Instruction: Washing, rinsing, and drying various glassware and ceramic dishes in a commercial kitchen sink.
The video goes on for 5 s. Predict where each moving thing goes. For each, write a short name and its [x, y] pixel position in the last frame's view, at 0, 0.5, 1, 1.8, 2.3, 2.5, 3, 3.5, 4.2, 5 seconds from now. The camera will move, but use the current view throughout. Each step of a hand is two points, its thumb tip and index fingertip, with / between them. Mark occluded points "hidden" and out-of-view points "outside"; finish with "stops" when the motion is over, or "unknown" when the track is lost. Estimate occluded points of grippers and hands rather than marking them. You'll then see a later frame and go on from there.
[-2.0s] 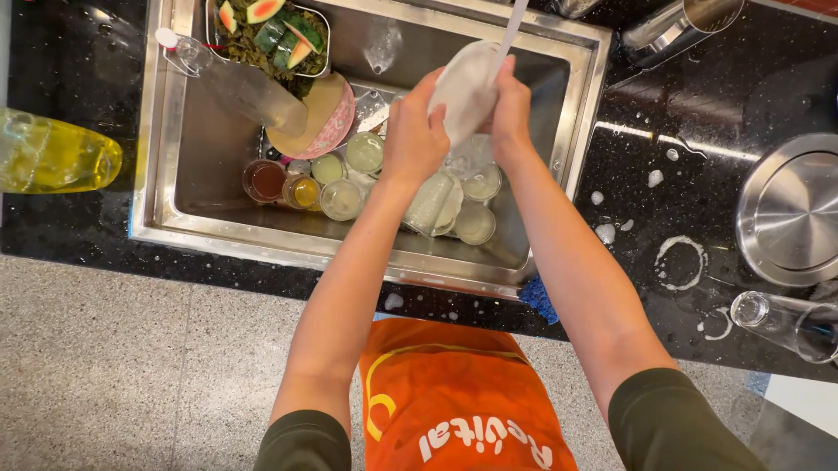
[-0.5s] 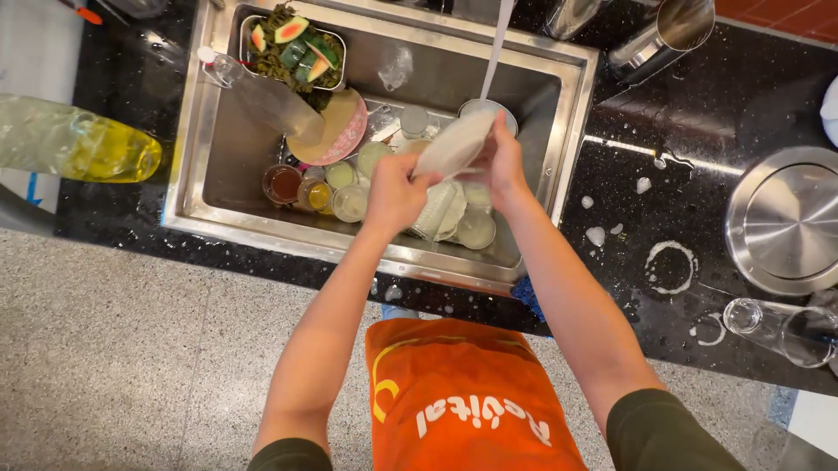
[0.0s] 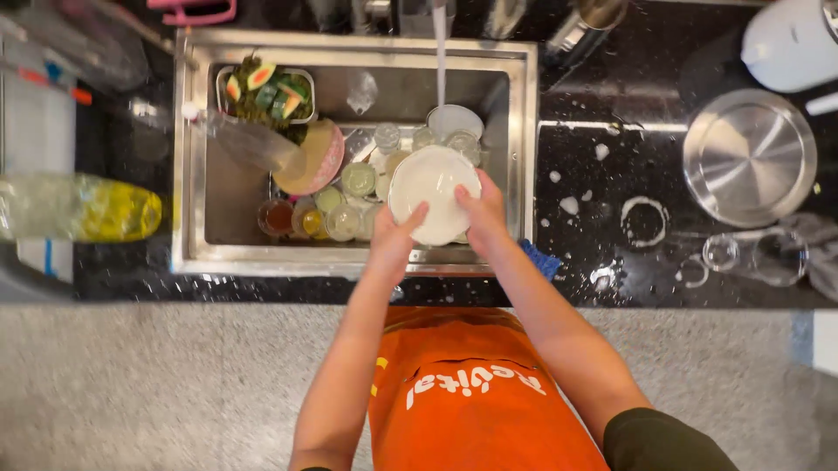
small white ceramic plate: [433, 195] [624, 274] [665, 310] [537, 285] [437, 252] [451, 232] [387, 247] [219, 304] [214, 190] [206, 228]
clear drinking glass: [756, 256] [756, 256] [751, 271] [684, 217] [645, 201] [649, 197] [606, 203] stops
left hand: [419, 208]/[415, 187] [588, 279]/[613, 263] [651, 316]/[643, 300] [523, 304]/[514, 285] [421, 264]/[417, 248] [434, 243]/[431, 228] [371, 259]/[371, 242] [195, 321]/[199, 301] [197, 205]/[201, 190] [187, 246]/[195, 233]
right hand: [456, 186]/[459, 168] [708, 311]/[716, 309] [791, 309]/outside [784, 264]/[777, 257] [638, 216]/[677, 233] [633, 208]/[672, 223] [542, 252]/[560, 248] [309, 131]/[336, 102] [291, 24]/outside [209, 149]/[197, 159]

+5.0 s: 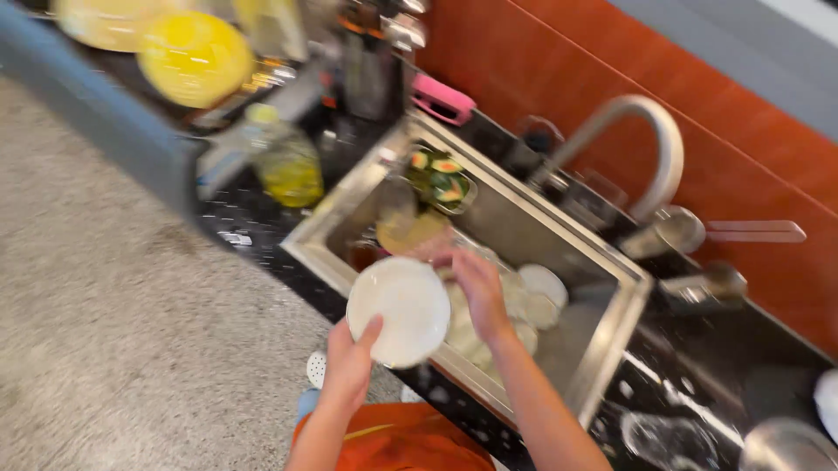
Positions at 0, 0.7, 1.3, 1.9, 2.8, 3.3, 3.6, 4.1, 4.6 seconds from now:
small white ceramic plate: [398, 311] outside outside outside hidden hidden outside outside outside
left hand: [378, 318]/[383, 306] outside outside outside outside outside [135, 360]/[151, 366] [179, 342]/[166, 353] outside
right hand: [457, 263]/[438, 262] outside outside outside outside outside outside outside outside

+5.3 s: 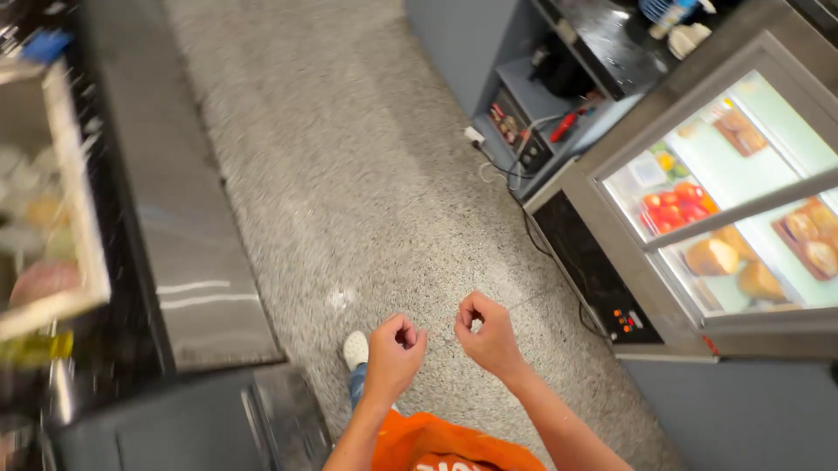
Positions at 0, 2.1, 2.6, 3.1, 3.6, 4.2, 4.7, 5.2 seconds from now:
blue sponge: hidden [100, 178] [100, 178] [100, 178] [100, 178] [75, 161] [59, 195] [17, 213]
left hand: [429, 333]/[411, 343] outside [228, 67]/[228, 69] [208, 125]/[213, 129] [139, 217]/[147, 217] [37, 134]/[26, 154] [2, 166]/outside outside
right hand: [456, 319]/[466, 316] [238, 72]/[236, 72] [228, 52]/[221, 54] [146, 89]/[144, 97] [10, 149]/outside outside outside outside

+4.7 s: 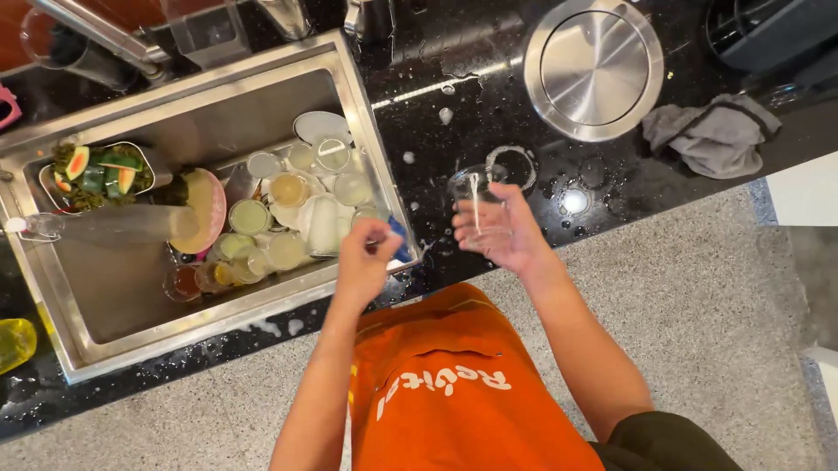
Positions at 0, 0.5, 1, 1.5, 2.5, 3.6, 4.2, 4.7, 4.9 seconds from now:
clear drinking glass: [479, 207] [363, 263] [312, 270] [350, 284] outside outside outside outside outside
blue sponge: [395, 239] [342, 255] [323, 262] [317, 298] outside outside outside outside outside
left hand: [397, 241]/[391, 234] [316, 272]/[312, 252] [286, 280]/[291, 278] [272, 327]/[270, 320] outside outside outside outside outside
right hand: [493, 186]/[458, 205] [357, 274]/[339, 267] [285, 326]/[283, 273] [342, 283]/[303, 274] outside outside outside outside outside

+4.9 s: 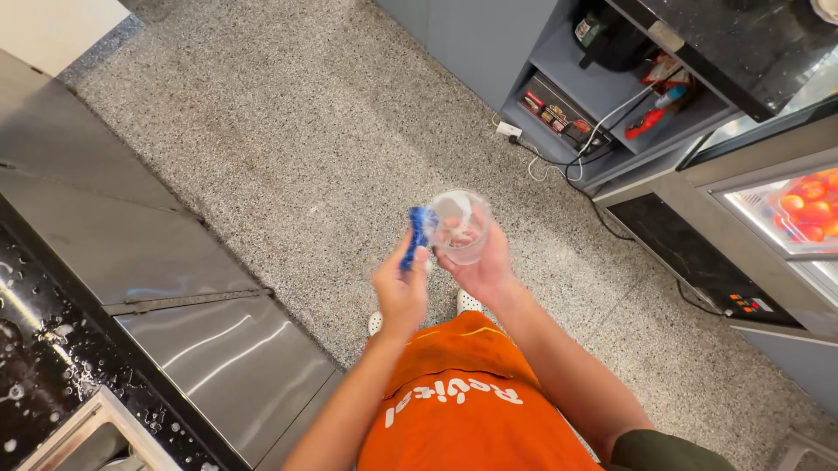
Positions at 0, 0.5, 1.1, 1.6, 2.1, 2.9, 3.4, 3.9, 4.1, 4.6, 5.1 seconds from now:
clear drinking glass: [458, 225] [406, 253] [347, 320] [256, 409] outside outside outside outside outside outside outside
blue sponge: [415, 237] [367, 260] outside outside hidden outside outside outside outside outside outside
left hand: [434, 253]/[422, 220] [427, 275]/[401, 236] [361, 336]/[322, 320] [234, 449]/[253, 411] outside outside outside outside outside outside outside
right hand: [479, 210]/[451, 219] [432, 271]/[426, 252] [357, 310]/[364, 321] [285, 383]/[293, 388] outside outside outside outside outside outside outside

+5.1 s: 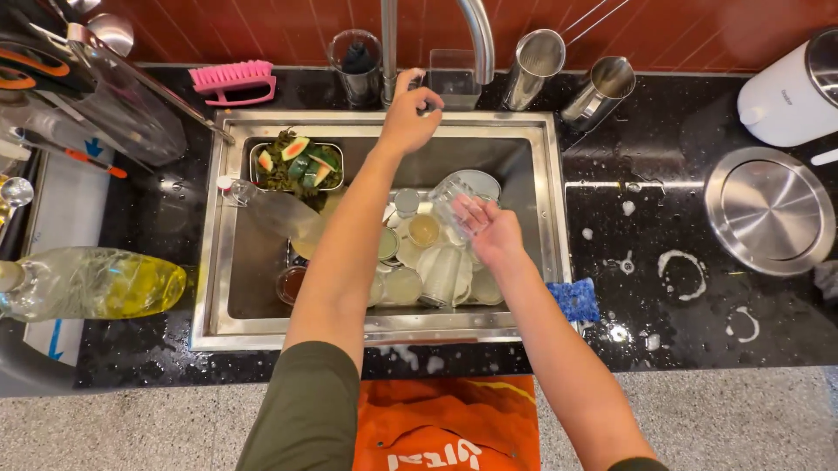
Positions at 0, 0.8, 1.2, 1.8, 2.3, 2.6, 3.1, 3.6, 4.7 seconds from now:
clear drinking glass: [460, 208] [453, 162] [444, 157] [451, 153] [445, 157] [443, 156] [448, 155] [471, 173] [445, 158]
steel faucet handle: [415, 86] [393, 72] stops
left hand: [438, 115]/[436, 106] [441, 144]/[457, 161] [424, 146]/[450, 155] [424, 142]/[442, 142] [428, 142]/[446, 159] [426, 147]/[443, 158] [423, 149]/[430, 158] [482, 142]/[467, 152] [416, 149]/[436, 167]
right hand: [492, 202]/[473, 199] [469, 158]/[463, 170] [452, 169]/[444, 168] [448, 172]/[440, 171] [451, 165]/[444, 167] [450, 158]/[444, 164] [450, 165]/[445, 170] [485, 173]/[485, 178] [449, 141]/[453, 152]

